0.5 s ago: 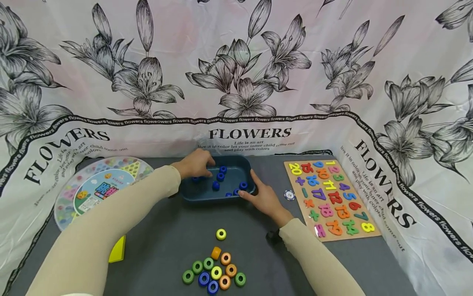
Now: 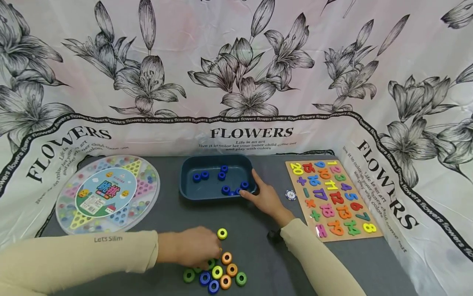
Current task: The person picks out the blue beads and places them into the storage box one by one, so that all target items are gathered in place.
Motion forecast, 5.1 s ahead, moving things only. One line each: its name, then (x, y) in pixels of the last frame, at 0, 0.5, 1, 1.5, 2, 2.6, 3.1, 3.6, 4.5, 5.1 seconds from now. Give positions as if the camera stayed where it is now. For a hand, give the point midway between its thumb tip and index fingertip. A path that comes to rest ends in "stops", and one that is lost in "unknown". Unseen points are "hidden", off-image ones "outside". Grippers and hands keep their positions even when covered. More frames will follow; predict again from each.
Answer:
blue ring bead: (205, 279) (206, 248) (206, 214) (207, 177) (212, 170) (214, 172) (206, 192) stops
blue ring bead: (214, 286) (214, 286) (214, 286) (214, 286) (214, 286) (214, 286) (214, 286) (214, 286) (219, 283) (226, 261)
left hand: (216, 258) (213, 282) (222, 255) (215, 181) (218, 173) (218, 175) (222, 169) unknown

